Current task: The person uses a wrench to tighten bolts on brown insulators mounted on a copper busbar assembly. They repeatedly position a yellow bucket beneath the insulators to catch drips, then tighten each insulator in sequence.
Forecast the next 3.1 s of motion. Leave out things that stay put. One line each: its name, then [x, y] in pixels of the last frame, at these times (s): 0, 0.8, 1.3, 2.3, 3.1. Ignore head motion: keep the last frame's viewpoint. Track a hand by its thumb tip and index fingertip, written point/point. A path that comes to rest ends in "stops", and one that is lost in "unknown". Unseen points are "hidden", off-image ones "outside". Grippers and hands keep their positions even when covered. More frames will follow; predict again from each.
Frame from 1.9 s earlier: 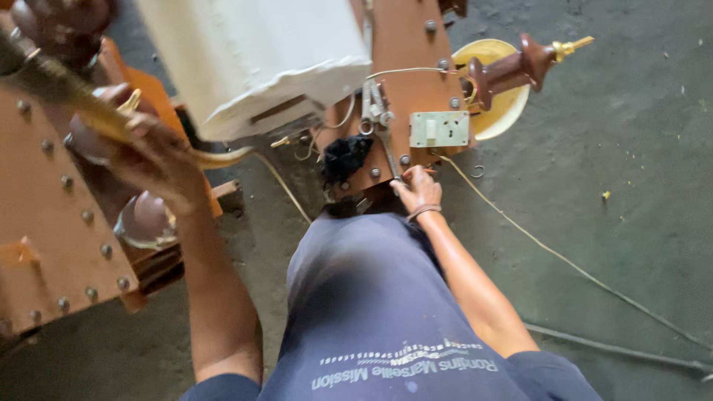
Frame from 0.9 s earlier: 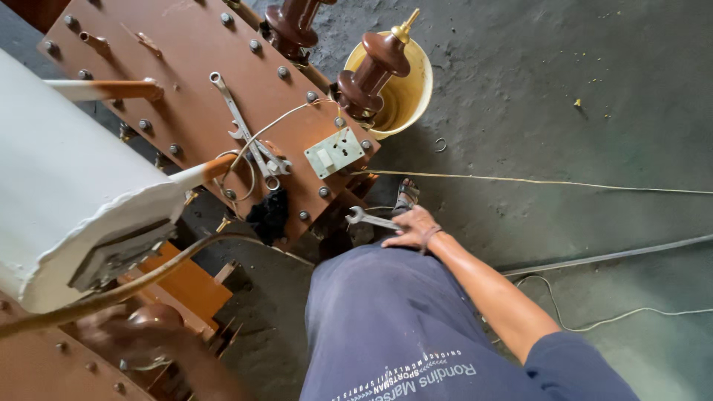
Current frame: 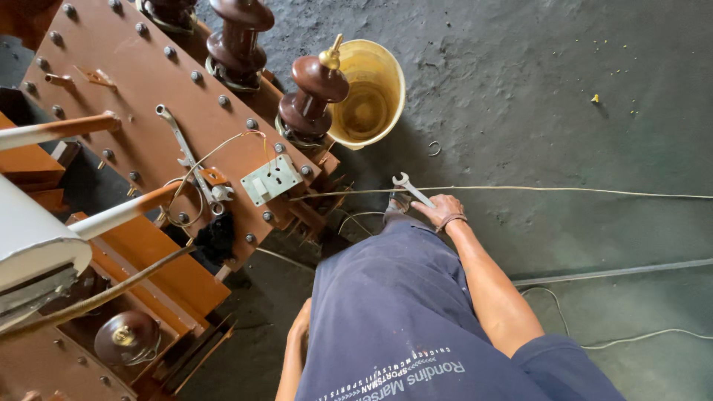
silver open-end wrench: [419, 195] [448, 213] [461, 229] [496, 254] [502, 279]
left hand: [325, 294]/[333, 298] [331, 230]/[328, 222] [338, 257]/[330, 247] [351, 118]/[341, 102] [359, 69]/[339, 50]
right hand: [410, 203]/[426, 209] [438, 219]/[452, 229] [446, 233]/[462, 246] [483, 256]/[499, 275] [490, 280]/[499, 303]

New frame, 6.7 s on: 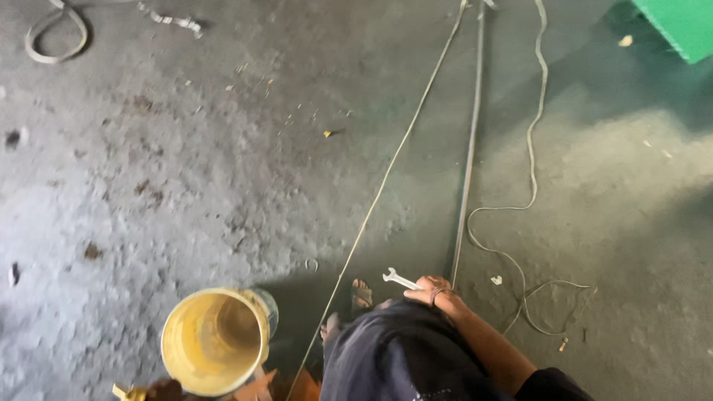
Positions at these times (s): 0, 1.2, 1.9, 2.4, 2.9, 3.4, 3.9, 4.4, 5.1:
silver open-end wrench: [409, 284] [413, 281] [400, 278] [380, 281] [369, 283] [376, 282] [395, 298] [372, 302] outside
left hand: [154, 369]/[131, 387] [153, 389]/[116, 400] [149, 378]/outside [142, 382]/[118, 398] [145, 381]/outside [148, 378]/[114, 399] [153, 375]/[115, 397] [197, 374]/[165, 400] outside
right hand: [404, 294]/[417, 291] [407, 291]/[427, 292] [395, 289]/[416, 286] [375, 298]/[396, 291] [364, 296]/[383, 287] [379, 297]/[398, 290] [403, 307]/[421, 304] [380, 316]/[397, 308] [326, 381]/[324, 368]

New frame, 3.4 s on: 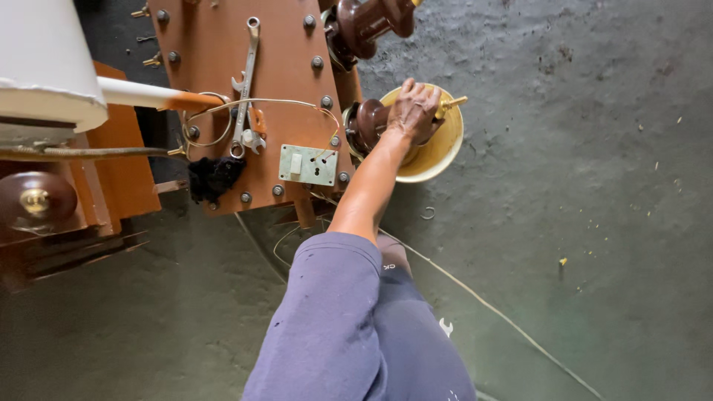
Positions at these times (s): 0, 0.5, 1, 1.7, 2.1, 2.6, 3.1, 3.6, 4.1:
silver open-end wrench: [447, 330] [426, 343] [432, 323] [353, 245] [260, 168] [271, 173] [253, 178] [224, 174] [220, 228]
silver open-end wrench: [245, 111] [245, 111] [245, 111] [245, 111] [245, 111] [245, 111] [248, 133] [238, 131] [228, 165]
left hand: [444, 122]/[437, 90] [443, 125]/[437, 90] [448, 185]/[443, 162] [364, 242]/[363, 238] [263, 154]/[271, 163] [266, 144]/[272, 152] [251, 154]/[258, 166] [224, 146]/[228, 156] [221, 198]/[228, 213]
right hand: [433, 332]/[432, 347] [419, 352]/[415, 367] [419, 330]/[419, 345] [399, 295]/[407, 290] [416, 245]/[423, 245] [428, 248]/[436, 250] [421, 248]/[430, 249] [416, 254]/[426, 255] [383, 249]/[387, 245]

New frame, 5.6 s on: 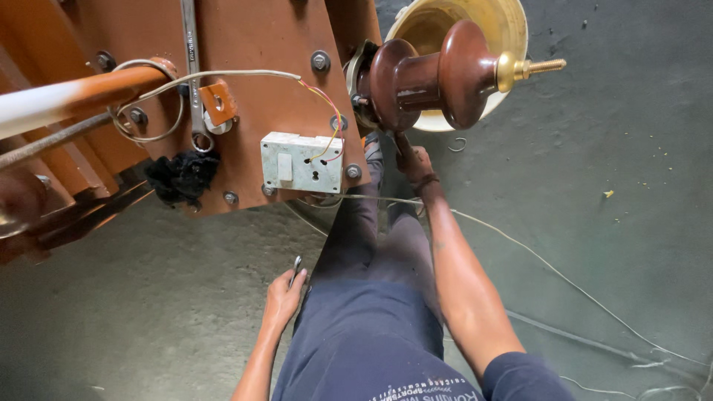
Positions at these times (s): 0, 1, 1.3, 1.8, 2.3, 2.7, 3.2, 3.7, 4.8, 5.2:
silver open-end wrench: [294, 274] [378, 236] [417, 116] [376, 101] [368, 154] [381, 158] [410, 129] [423, 105] [429, 96] [424, 101]
silver open-end wrench: [401, 145] [465, 174] [482, 167] [461, 85] [417, 98] [403, 91] [421, 49] [380, 78] hidden hidden
left hand: [303, 272]/[296, 284] [381, 240]/[379, 243] [421, 123]/[421, 108] [393, 86]/[390, 100] [382, 135]/[376, 156] [393, 138]/[387, 154] [413, 115]/[405, 122] [429, 93]/[423, 105] [432, 83]/[429, 98] [428, 89]/[423, 100]
right hand: [397, 126]/[400, 157] [464, 167]/[467, 196] [484, 166]/[481, 191] [434, 98]/[440, 105] [390, 129]/[407, 128] [383, 129]/[396, 119] [390, 82]/[385, 62] [375, 90]/[390, 75] outside [360, 15]/[367, 24]

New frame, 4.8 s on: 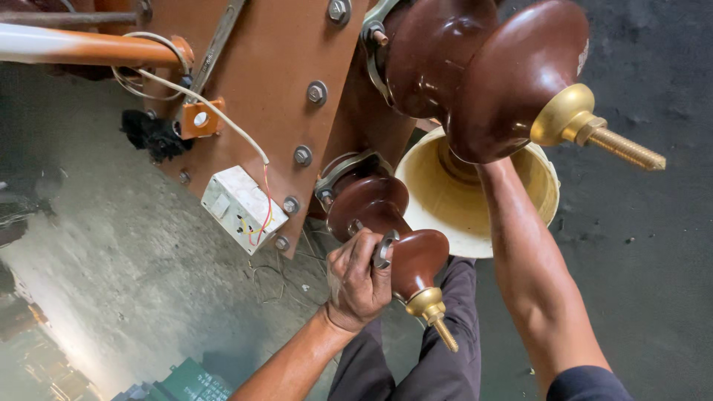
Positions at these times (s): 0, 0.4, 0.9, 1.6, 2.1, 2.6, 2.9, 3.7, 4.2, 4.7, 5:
silver open-end wrench: [381, 247] [375, 247] [374, 255] [375, 258] [392, 245] [420, 229] [430, 223] [434, 227] [425, 228] [427, 222] [435, 210]
silver open-end wrench: hidden hidden [521, 16] outside outside [350, 22] outside outside outside outside outside
long ring spanner: [217, 45] [217, 45] [217, 45] [217, 45] [217, 45] [217, 45] [217, 45] outside outside outside hidden
left hand: [389, 243]/[384, 247] [385, 242]/[378, 243] [384, 254]/[379, 251] [383, 257]/[381, 254] [402, 244]/[395, 242] [438, 230]/[420, 220] [451, 224]/[430, 205] [455, 230]/[429, 205] [449, 229]/[420, 205] [446, 224]/[423, 199] [448, 217]/[430, 196]
right hand: [459, 94]/[458, 86] [430, 98]/[435, 107] [528, 14]/[527, 64] outside [509, 45]/[520, 47] [327, 63]/[335, 14] [312, 2]/outside outside outside [261, 31]/outside [477, 168]/[484, 163]

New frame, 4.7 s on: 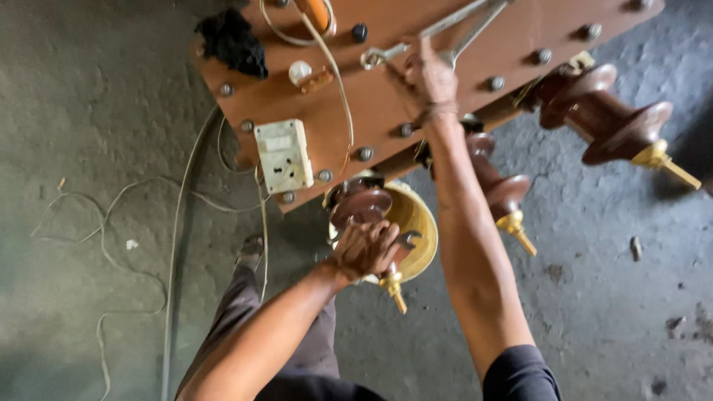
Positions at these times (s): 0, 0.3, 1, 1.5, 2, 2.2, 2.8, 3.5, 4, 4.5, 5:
silver open-end wrench: [387, 239] [394, 234] [356, 248] [264, 318] [274, 328] [309, 355] [450, 267] [449, 258] [453, 256] [456, 261] [463, 258]
long ring spanner: [435, 30] hidden hidden hidden hidden hidden hidden hidden [409, 41] hidden hidden
left hand: [396, 246]/[395, 225] [400, 243]/[396, 225] [354, 259]/[364, 263] [259, 288]/[299, 294] [261, 341]/[293, 333] [255, 320]/[272, 306] [174, 285]/[179, 279] [179, 301]/[181, 292] [186, 277]/[189, 267] [188, 295]/[190, 286] [189, 291]/[192, 281]
right hand: [384, 66]/[409, 39] [457, 225]/[461, 225] [372, 356]/[358, 349] [338, 353]/[313, 325] [259, 340]/[280, 331] [302, 337]/[304, 355] [441, 266]/[444, 280] [440, 260]/[442, 270] [444, 260]/[448, 267] [451, 260]/[453, 271] [453, 260]/[458, 268]

